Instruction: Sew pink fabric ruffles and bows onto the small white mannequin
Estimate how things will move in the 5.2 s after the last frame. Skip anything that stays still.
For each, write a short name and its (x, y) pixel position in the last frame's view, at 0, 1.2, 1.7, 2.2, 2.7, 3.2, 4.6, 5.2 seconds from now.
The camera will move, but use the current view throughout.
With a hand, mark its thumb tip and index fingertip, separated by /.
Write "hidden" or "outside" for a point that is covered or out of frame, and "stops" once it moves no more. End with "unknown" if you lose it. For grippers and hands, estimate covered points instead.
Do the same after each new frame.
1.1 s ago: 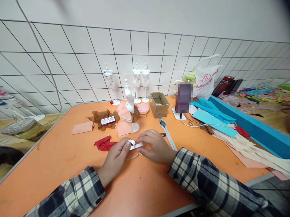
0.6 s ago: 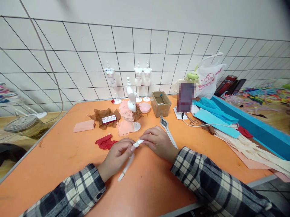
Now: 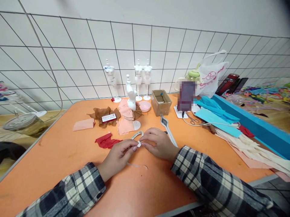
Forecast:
white tape roll: (137, 138) (132, 137) (134, 136) (134, 136) (132, 132) (133, 134) (114, 124) (122, 128)
black thread snips: (164, 133) (164, 133) (164, 133) (151, 136) (151, 127) (142, 136) hidden (159, 133)
small pink fabric piece: (126, 125) (126, 125) (126, 125) (126, 125) (126, 125) (126, 125) (126, 125) (129, 131)
left hand: (136, 147)/(140, 147) (136, 143)/(137, 141) (133, 143)/(135, 143) (134, 142)/(136, 143) (131, 139)/(133, 139) (133, 140)/(136, 141) (111, 125)/(116, 128) (121, 132)/(123, 136)
right hand: (143, 143)/(140, 141) (150, 133)/(150, 135) (151, 130)/(150, 127) (152, 130)/(147, 127) (155, 134)/(153, 132) (145, 137)/(144, 142) (146, 138)/(142, 134) (127, 143)/(124, 137)

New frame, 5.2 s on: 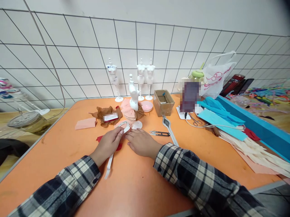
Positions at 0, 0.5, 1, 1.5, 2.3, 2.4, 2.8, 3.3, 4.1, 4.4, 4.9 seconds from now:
small pink fabric piece: (131, 131) (133, 145) (138, 145) (141, 142) (140, 141) (140, 141) (142, 143) (141, 144) (142, 146) (143, 148) (144, 148)
left hand: (123, 132)/(124, 136) (121, 134)/(124, 132) (130, 143)/(125, 134) (138, 152)/(140, 154) (140, 151)/(140, 152) (140, 150)/(140, 151) (139, 149)/(140, 151) (140, 149)/(140, 150) (139, 149)/(141, 149) (140, 149)/(141, 148) (140, 147)/(141, 149)
right hand: (128, 144)/(125, 138) (139, 156)/(138, 153) (145, 152)/(142, 150) (144, 150)/(144, 151) (146, 147)/(147, 151) (146, 147)/(146, 150) (145, 148)/(146, 150) (145, 148)/(146, 150) (145, 148)/(146, 147) (146, 147)/(147, 148) (147, 144)/(147, 143)

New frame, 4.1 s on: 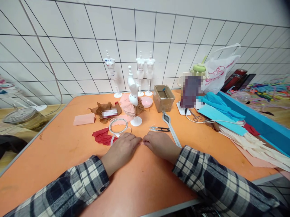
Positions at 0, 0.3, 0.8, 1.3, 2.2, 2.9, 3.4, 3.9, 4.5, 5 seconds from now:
small pink fabric piece: (142, 141) (142, 143) (144, 142) (143, 136) (142, 135) (141, 134) (146, 136) (147, 136) (146, 140) (143, 147)
left hand: (139, 144)/(141, 144) (140, 145)/(141, 144) (140, 142)/(141, 144) (137, 139)/(139, 142) (139, 139)/(139, 142) (138, 137)/(140, 140) (139, 140)/(142, 142) (140, 141)/(144, 144) (142, 142)/(143, 146) (136, 144)/(140, 146)
right hand: (145, 143)/(146, 143) (146, 142)/(147, 144) (147, 140)/(147, 139) (158, 125)/(152, 123) (155, 123)/(154, 124) (138, 145)/(144, 136) (141, 142)/(145, 140) (141, 143)/(147, 140) (138, 146)/(145, 141) (144, 147)/(143, 145)

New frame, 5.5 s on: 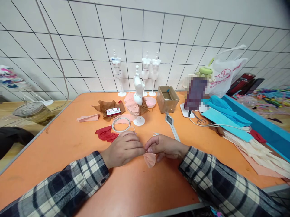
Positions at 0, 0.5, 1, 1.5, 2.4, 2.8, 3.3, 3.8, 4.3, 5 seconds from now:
small pink fabric piece: (150, 159) (151, 159) (152, 156) (149, 150) (147, 135) (145, 131) (149, 139) (149, 141) (149, 137) (143, 136)
left hand: (139, 151)/(146, 153) (141, 153)/(145, 154) (141, 152)/(144, 154) (140, 148)/(140, 152) (142, 139)/(142, 144) (139, 135)/(141, 138) (143, 138)/(146, 140) (142, 139)/(144, 144) (144, 140)/(144, 153) (144, 138)/(142, 142)
right hand: (148, 153)/(145, 150) (148, 144)/(146, 146) (146, 150)/(147, 150) (148, 145)/(147, 147) (149, 142)/(146, 141) (144, 141)/(144, 143) (145, 140)/(147, 141) (145, 143)/(148, 140) (145, 143)/(146, 143) (145, 143)/(145, 134)

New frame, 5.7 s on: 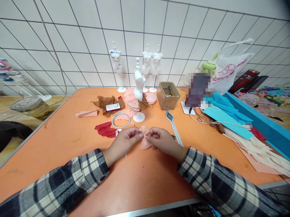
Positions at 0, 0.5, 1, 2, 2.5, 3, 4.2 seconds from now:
left hand: (146, 135)/(144, 137) (147, 134)/(144, 135) (146, 133)/(143, 135) (147, 140)/(146, 140) (145, 139)/(145, 140) (146, 138)/(146, 137) (145, 138)/(145, 144)
right hand: (145, 139)/(148, 140) (145, 136)/(146, 137) (144, 135)/(147, 136) (146, 137)/(147, 135) (148, 138)/(146, 138) (157, 135)/(146, 136) (148, 136)/(150, 137)

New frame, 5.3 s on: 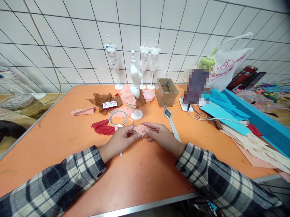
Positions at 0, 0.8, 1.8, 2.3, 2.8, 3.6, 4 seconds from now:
right hand: (145, 130)/(141, 125) (145, 131)/(144, 129) (145, 131)/(144, 127) (145, 132)/(145, 131) (146, 133)/(145, 135) (144, 133)/(143, 130) (142, 133)/(142, 133)

